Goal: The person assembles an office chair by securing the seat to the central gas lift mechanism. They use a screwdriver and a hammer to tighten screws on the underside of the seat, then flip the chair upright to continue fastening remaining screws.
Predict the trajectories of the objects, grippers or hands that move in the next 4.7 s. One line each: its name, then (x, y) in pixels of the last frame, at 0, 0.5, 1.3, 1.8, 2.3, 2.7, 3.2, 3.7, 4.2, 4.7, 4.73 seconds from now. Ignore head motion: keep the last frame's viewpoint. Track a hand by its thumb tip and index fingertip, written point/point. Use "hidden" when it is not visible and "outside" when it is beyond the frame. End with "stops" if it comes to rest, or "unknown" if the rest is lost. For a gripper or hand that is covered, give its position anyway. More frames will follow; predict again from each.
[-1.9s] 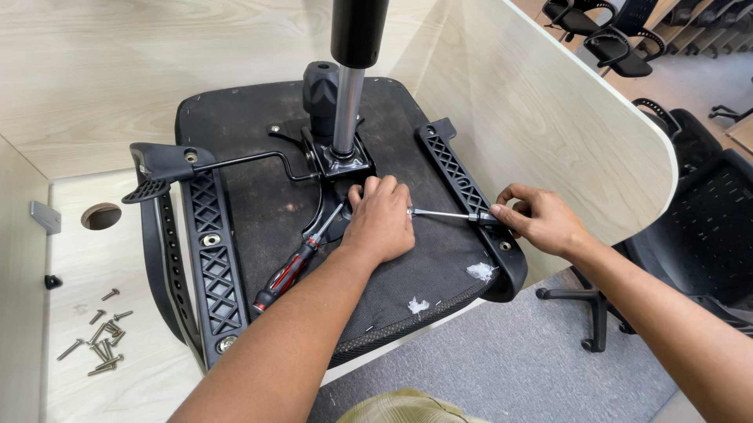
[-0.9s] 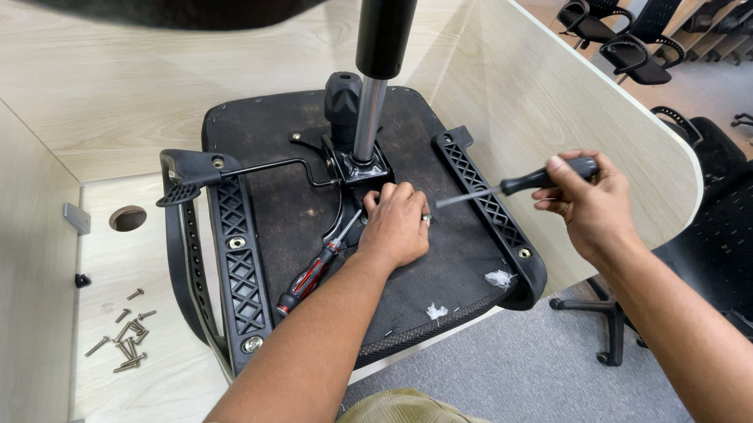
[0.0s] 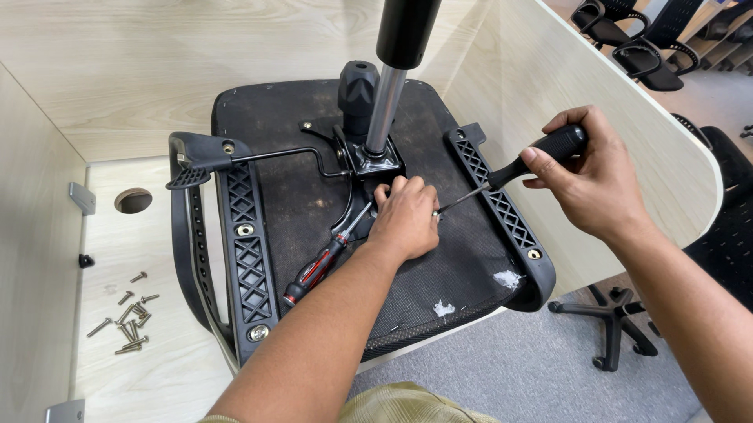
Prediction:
black-handled screwdriver: (518, 169) (508, 165) (493, 160) (491, 158) (493, 155) (492, 156) (490, 155) (496, 161) (493, 155) (498, 159) (498, 160)
right hand: (526, 150)/(546, 132) (512, 146)/(533, 128) (496, 148)/(499, 120) (514, 128)/(513, 95) (520, 113)/(518, 94) (521, 116)/(528, 94) (531, 124)/(535, 92) (529, 125)/(534, 111) (531, 126)/(532, 101) (528, 123)/(537, 99) (532, 125)/(541, 97)

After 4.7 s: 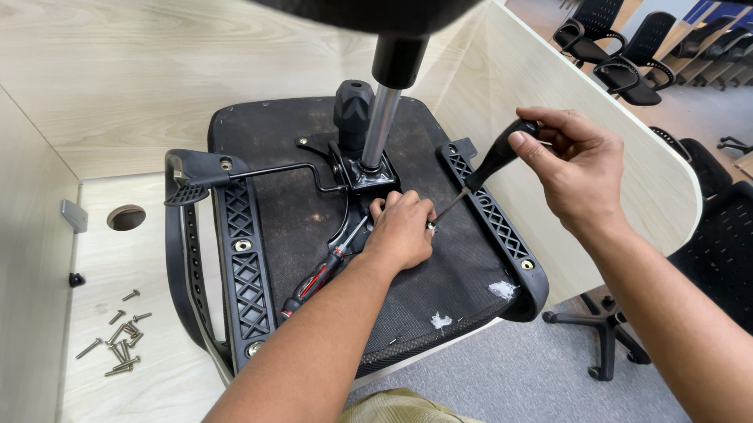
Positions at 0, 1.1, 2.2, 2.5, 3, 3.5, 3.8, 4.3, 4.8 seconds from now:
black-handled screwdriver: (485, 170) (486, 170) (490, 170) (489, 171) (485, 172) (486, 170) (487, 171) (498, 169) (536, 178)
right hand: (515, 137)/(521, 110) (525, 144)/(528, 108) (518, 141)/(523, 113) (524, 146)/(524, 115) (515, 150)/(518, 114) (518, 154)/(516, 115) (521, 150)/(524, 115) (542, 143)/(549, 111) (594, 164)/(602, 163)

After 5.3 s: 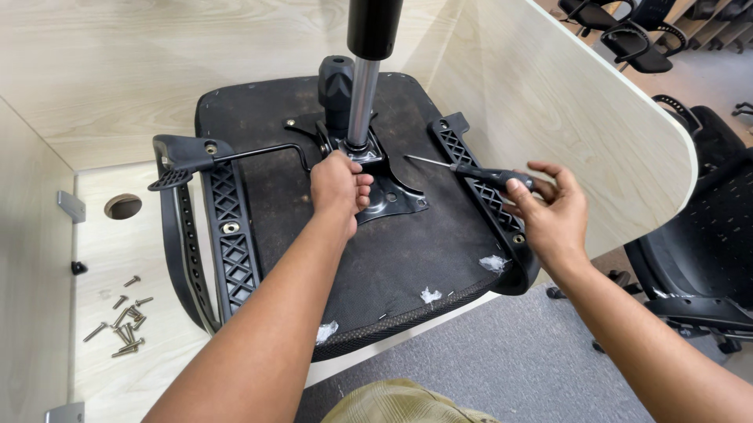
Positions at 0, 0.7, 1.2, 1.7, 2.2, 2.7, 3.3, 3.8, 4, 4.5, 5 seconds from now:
black-handled screwdriver: (485, 175) (481, 168) (460, 187) (388, 182) (367, 180) (356, 177) (353, 174) (328, 179) (328, 181) (334, 174) (327, 177)
red and black screwdriver: (323, 239) (335, 234) (284, 204) (270, 199) stops
left hand: (350, 161)/(362, 169) (344, 255)/(317, 235) (311, 233)/(278, 233) (331, 242)/(311, 234) (330, 239)/(320, 223) (334, 240)/(323, 219) stops
right hand: (513, 185)/(528, 169) (514, 157)/(510, 159) (493, 175)/(494, 167) (400, 164)/(410, 129) (366, 168)/(374, 126) (358, 174)/(363, 130) (353, 169)/(357, 123) (329, 190)/(312, 151) (337, 188)/(312, 141) (333, 164)/(345, 127) (334, 169)/(318, 126)

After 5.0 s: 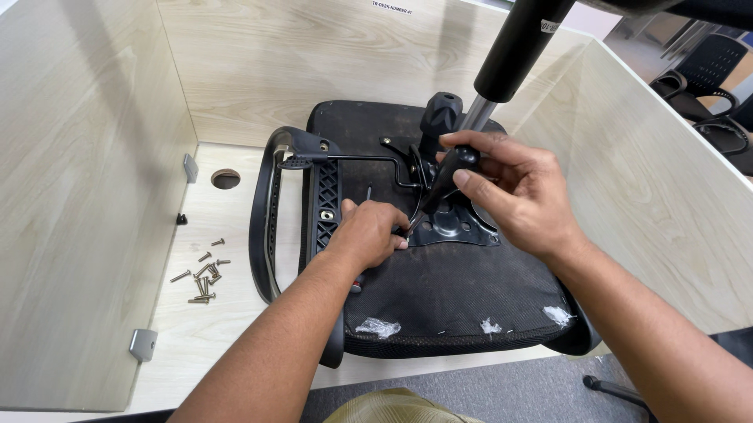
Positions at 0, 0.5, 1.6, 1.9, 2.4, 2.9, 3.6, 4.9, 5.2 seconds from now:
black-handled screwdriver: (442, 184) (448, 185) (458, 191) (463, 183) (460, 183) (459, 179) (455, 182) (459, 189) (461, 183)
right hand: (452, 178)/(445, 141) (468, 168)/(472, 132) (470, 179)/(475, 140) (481, 171)/(488, 142) (481, 171)/(482, 142) (487, 167)/(478, 133) (473, 166)/(474, 134) (478, 175)/(483, 144) (479, 174)/(484, 135)

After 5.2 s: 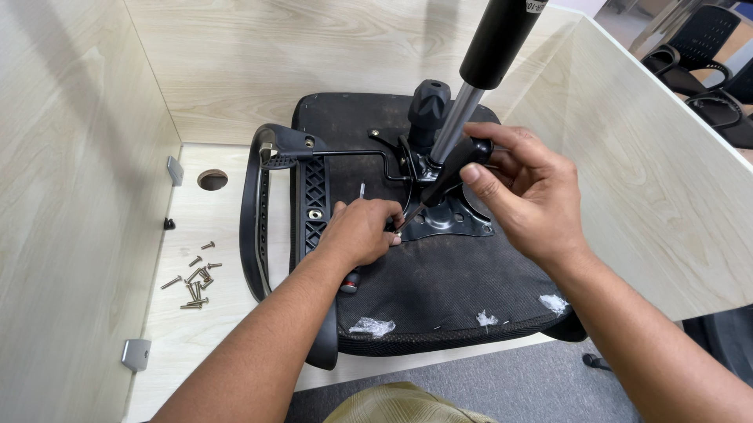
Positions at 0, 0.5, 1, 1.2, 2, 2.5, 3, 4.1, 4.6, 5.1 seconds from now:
right hand: (463, 169)/(467, 129) (470, 164)/(465, 127) (473, 158)/(471, 122) (475, 165)/(475, 121) (463, 160)/(464, 119) (467, 163)/(475, 132) (470, 173)/(468, 124) (474, 157)/(473, 119) (471, 160)/(480, 130) (480, 152)/(483, 110)

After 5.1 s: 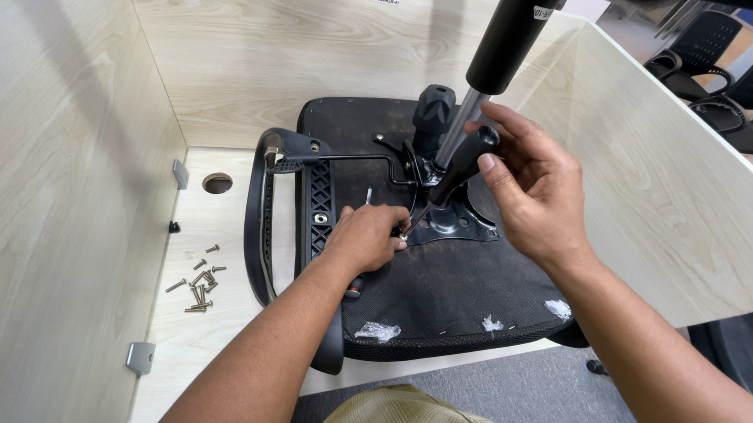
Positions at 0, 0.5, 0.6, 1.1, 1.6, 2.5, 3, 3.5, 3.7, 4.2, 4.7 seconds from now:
right hand: (483, 160)/(486, 119) (480, 154)/(480, 124) (470, 163)/(481, 135) (492, 155)/(499, 107) (479, 150)/(475, 111) (476, 165)/(482, 117) (470, 163)/(475, 115) (471, 173)/(484, 134) (478, 163)/(487, 123) (461, 167)/(474, 124) (469, 161)/(474, 122)

